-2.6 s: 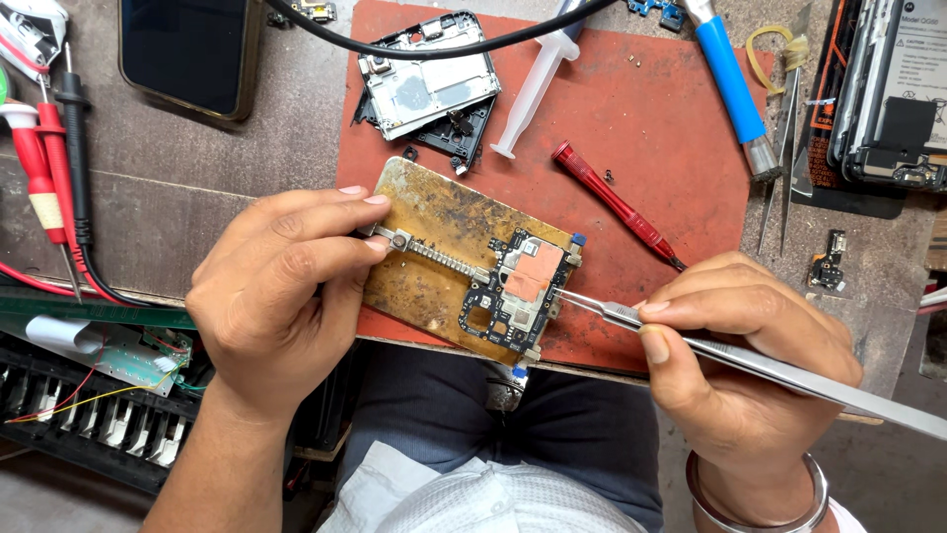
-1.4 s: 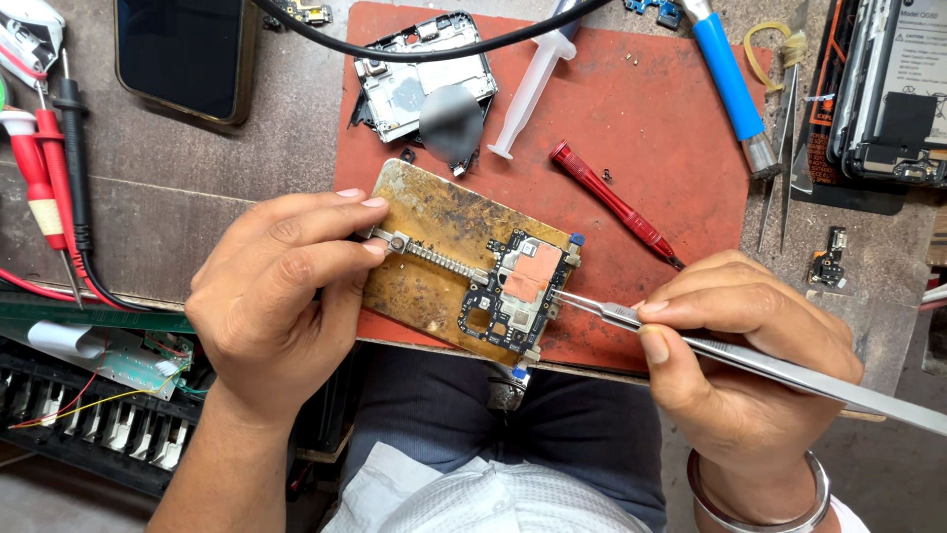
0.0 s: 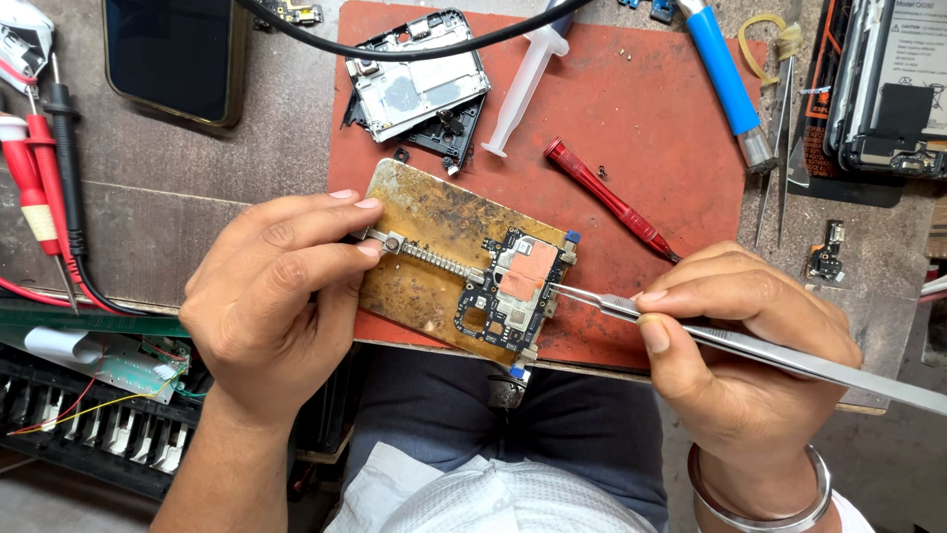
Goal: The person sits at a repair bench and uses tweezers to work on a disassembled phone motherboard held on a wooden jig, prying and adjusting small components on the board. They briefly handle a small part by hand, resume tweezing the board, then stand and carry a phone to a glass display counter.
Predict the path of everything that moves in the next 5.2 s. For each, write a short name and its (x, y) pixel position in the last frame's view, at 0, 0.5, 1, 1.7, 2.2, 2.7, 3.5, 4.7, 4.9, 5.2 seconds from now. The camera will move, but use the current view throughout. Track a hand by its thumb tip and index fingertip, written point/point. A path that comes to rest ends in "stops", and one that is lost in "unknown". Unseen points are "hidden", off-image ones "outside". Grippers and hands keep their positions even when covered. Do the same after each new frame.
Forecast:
long steel tweezers: (749, 346) (748, 347) (746, 343) (748, 346) (748, 345) (747, 347) (751, 332) (733, 416) (733, 438) (757, 475)
yellow-brown jig with phone motherboard: (457, 262) (458, 262) (458, 262) (458, 263) (458, 263) (458, 263) (458, 271) (450, 306) (450, 319) (448, 355)
left hand: (363, 233)/(361, 247) (362, 234)/(364, 245) (362, 234)/(363, 244) (364, 234)/(363, 247) (363, 234)/(364, 245) (363, 235)/(364, 245) (362, 238)/(359, 253) (361, 274)/(354, 278) (362, 286)/(354, 288) (357, 320)/(348, 320)
right hand: (645, 305)/(665, 294) (646, 306)/(665, 296) (646, 303)/(666, 293) (646, 305)/(664, 294) (643, 303)/(662, 292) (645, 306)/(663, 295) (667, 297)/(675, 291) (669, 374)/(681, 365) (659, 397)/(674, 386) (667, 422)/(682, 411)

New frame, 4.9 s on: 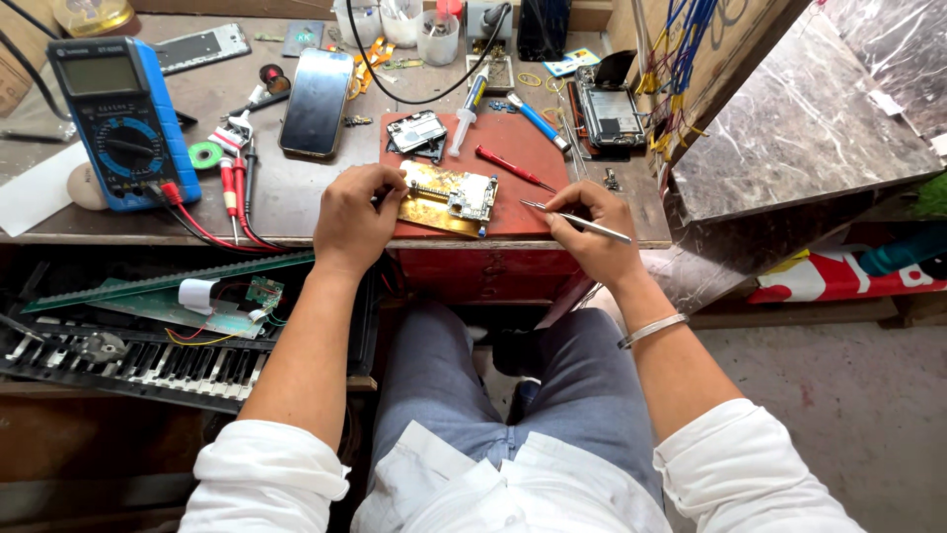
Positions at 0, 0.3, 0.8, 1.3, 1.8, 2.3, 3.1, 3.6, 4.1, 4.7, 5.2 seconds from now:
long steel tweezers: (580, 222) (588, 220) (595, 213) (585, 225) (559, 212) (557, 213) (558, 212) (559, 212) (557, 212) (559, 203) (564, 204)
right hand: (543, 211)/(547, 205) (543, 204)/(547, 199) (558, 195)/(559, 186) (553, 224)/(555, 208) (533, 228)/(536, 202) (530, 229)/(532, 207) (529, 228)/(533, 207) (532, 227)/(534, 207) (530, 226)/(532, 207) (530, 214)/(538, 199) (534, 212)/(546, 198)

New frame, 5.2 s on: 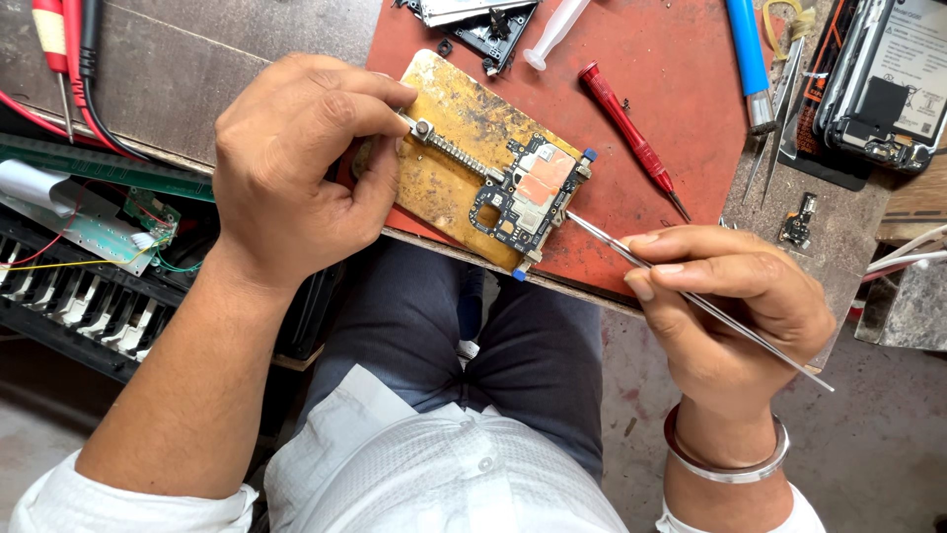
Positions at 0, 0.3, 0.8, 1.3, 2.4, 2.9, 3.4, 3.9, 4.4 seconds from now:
long steel tweezers: (695, 301) (712, 302) (716, 285) (689, 296) (684, 306) (716, 297) (721, 290) (746, 332) (770, 379)
tiny dark loop-shaped part: hidden hidden hidden hidden hidden hidden (604, 185) (635, 197) hidden
right hand: (630, 271)/(669, 270) (650, 260)/(681, 259) (655, 255)/(692, 243) (622, 276)/(651, 263) (619, 291)/(644, 287) (656, 271)/(691, 272) (667, 239)/(675, 232) (723, 272)/(682, 240) (759, 303)/(709, 231)

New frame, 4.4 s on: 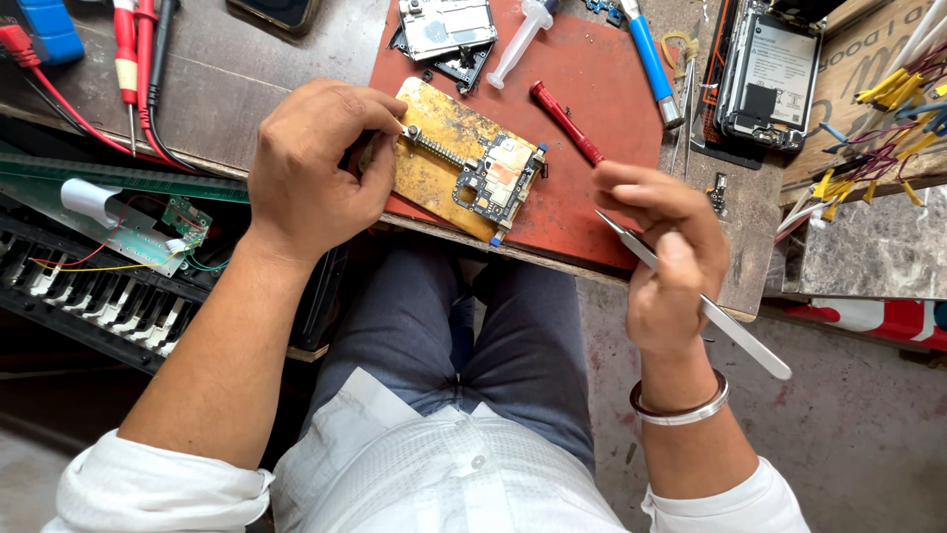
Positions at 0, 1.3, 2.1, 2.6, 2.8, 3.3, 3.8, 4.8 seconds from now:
long steel tweezers: (692, 295) (617, 265) (613, 263) (612, 265) (611, 267) (613, 270) (613, 268) (614, 251)
right hand: (673, 234)/(634, 189) (558, 240)/(572, 220) (558, 236)/(569, 215) (556, 239)/(568, 219) (552, 239)/(565, 218) (556, 242)/(567, 224) (557, 239)/(569, 222) (565, 226)/(573, 205)

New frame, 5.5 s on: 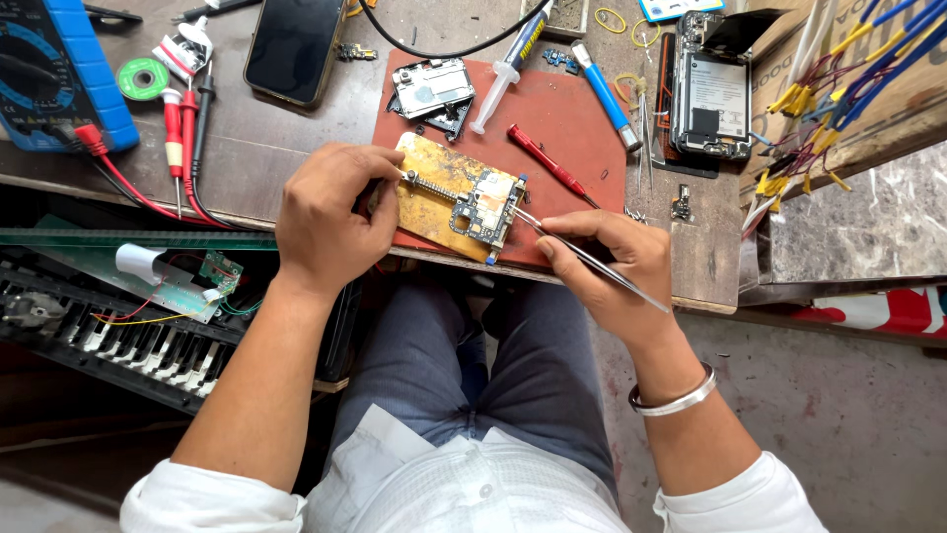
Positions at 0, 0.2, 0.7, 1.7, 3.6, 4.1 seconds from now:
right hand: (545, 242)/(551, 223) (546, 240)/(551, 221) (544, 241)/(551, 224) (547, 242)/(556, 221) (560, 230)/(573, 213) (561, 230)/(574, 216)

